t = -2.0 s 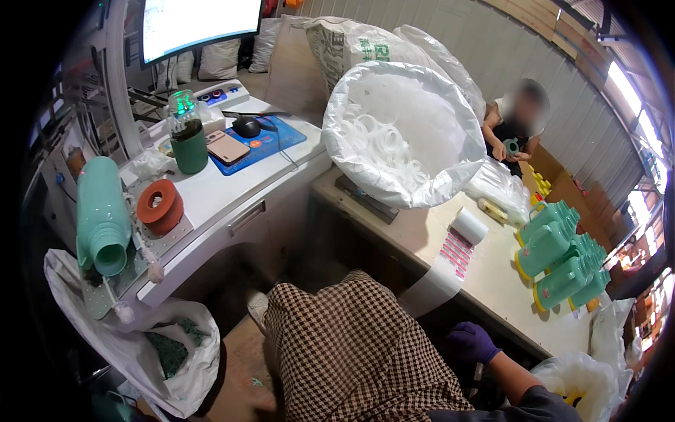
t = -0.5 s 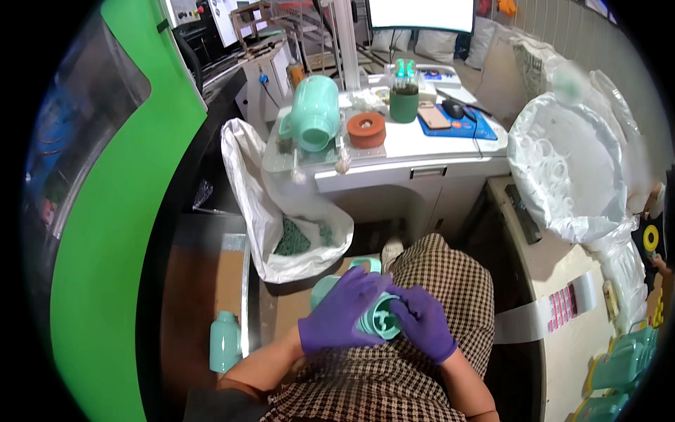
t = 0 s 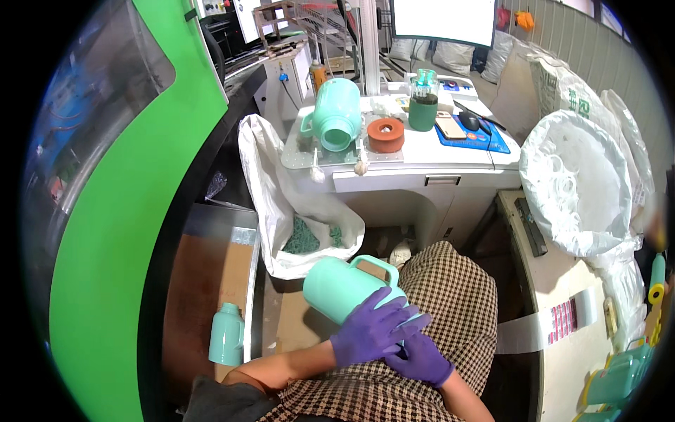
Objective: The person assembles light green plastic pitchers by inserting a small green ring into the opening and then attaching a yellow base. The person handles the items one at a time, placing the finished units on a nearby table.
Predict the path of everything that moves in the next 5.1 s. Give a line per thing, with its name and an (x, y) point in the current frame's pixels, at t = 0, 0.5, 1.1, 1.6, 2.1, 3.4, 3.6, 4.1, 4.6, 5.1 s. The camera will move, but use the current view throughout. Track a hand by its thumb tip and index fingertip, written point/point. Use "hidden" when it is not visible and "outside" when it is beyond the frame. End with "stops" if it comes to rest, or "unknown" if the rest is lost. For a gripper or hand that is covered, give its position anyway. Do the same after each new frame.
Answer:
light green plastic pitcher: (353, 293) (359, 298) (361, 303) (348, 311) (357, 296) (372, 278) (382, 279) (383, 276) (382, 274) (425, 284)
translucent white ring: hidden hidden hidden hidden hidden hidden (417, 313) (396, 308) (392, 315) hidden
small green plastic sprue: hidden hidden (413, 355) (347, 204) hidden hidden hidden hidden hidden hidden
left hand: (402, 346)/(427, 314) (415, 352)/(441, 341) (413, 340)/(434, 320) (355, 335)/(341, 321) (368, 328)/(357, 316) (395, 319)/(403, 283) (398, 315)/(393, 269) (396, 324)/(411, 284) (399, 324)/(413, 283) (417, 334)/(425, 306)
right hand: (388, 353)/(390, 331) (408, 350)/(404, 347) (421, 370)/(418, 373) (383, 258)/(378, 229) (547, 177)/(547, 161) (395, 323)/(393, 311) (410, 336)/(406, 325) (403, 319)/(399, 313) (401, 331)/(395, 317) (407, 352)/(406, 332)

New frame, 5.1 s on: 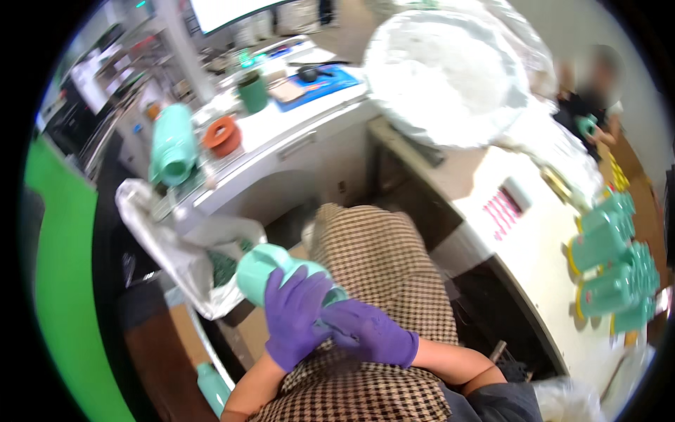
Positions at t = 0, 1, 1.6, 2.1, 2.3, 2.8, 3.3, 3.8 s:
light green plastic pitcher: (283, 280) (367, 275) (331, 271) (141, 294) (127, 263) (167, 149) stops
light green plastic pitcher: (173, 145) (173, 145) (173, 145) (180, 136) (181, 215) (361, 328) (368, 349) (348, 296)
small red sticker: hidden (426, 246) (331, 217) hidden hidden hidden hidden hidden
left hand: (340, 312)/(328, 284) (355, 322)/(385, 332) (331, 349)/(324, 329) (169, 356)/(147, 354) (167, 316)/(130, 319) (201, 170)/(174, 160) (330, 352)/(344, 280) (293, 245)/(296, 223)
right hand: (341, 334)/(326, 317) (434, 248)/(434, 248) (403, 185)/(419, 166) (204, 170)/(200, 162) (253, 243)/(241, 235) (442, 329)/(448, 302) (328, 342)/(326, 302) (529, 406)/(522, 410)

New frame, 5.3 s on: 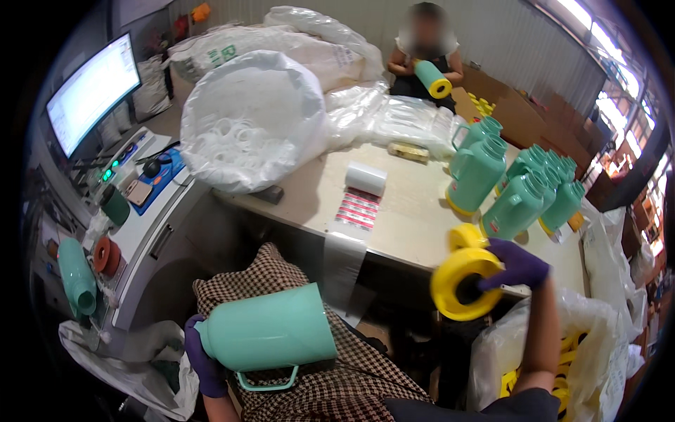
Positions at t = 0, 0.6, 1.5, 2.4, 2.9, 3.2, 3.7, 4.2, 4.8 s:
light green plastic pitcher: (269, 331) (260, 343) (256, 325) (517, 223) (505, 218) (494, 213) stops
light green plastic pitcher: outside outside outside outside outside outside outside outside (180, 384)
yellow round base: (465, 285) (454, 237) (334, 273) (479, 256) (474, 246) (469, 237) stops
yellow round base: (468, 239) (431, 174) stops
left hand: (196, 328)/(204, 319) (196, 348)/(202, 338) (204, 353)/(208, 341) (290, 351)/(279, 325) outside outside outside outside (255, 393)/(225, 360)
right hand: (480, 289)/(475, 261) (459, 238)/(458, 228) (345, 294)/(330, 260) (489, 242)/(525, 241) (406, 220)/(409, 199) outside outside (238, 396)/(216, 400) (250, 388)/(238, 381)

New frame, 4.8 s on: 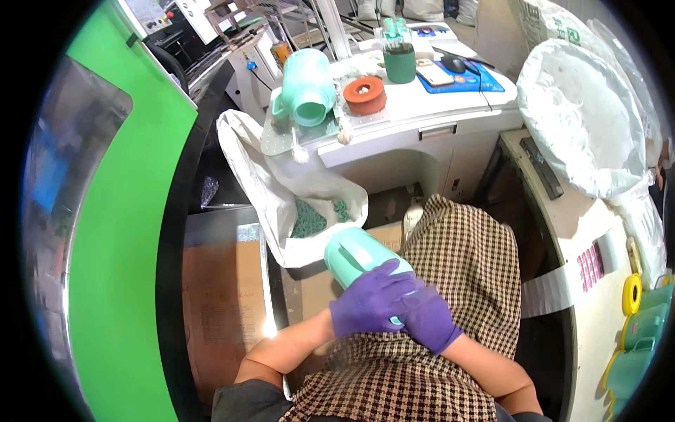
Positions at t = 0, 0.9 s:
light green plastic pitcher: (364, 266) (334, 284)
small green plastic sprue: (286, 303) (538, 406)
left hand: (402, 323)/(426, 283) (410, 311)/(418, 272)
right hand: (397, 312)/(395, 299) (482, 394)/(485, 391)

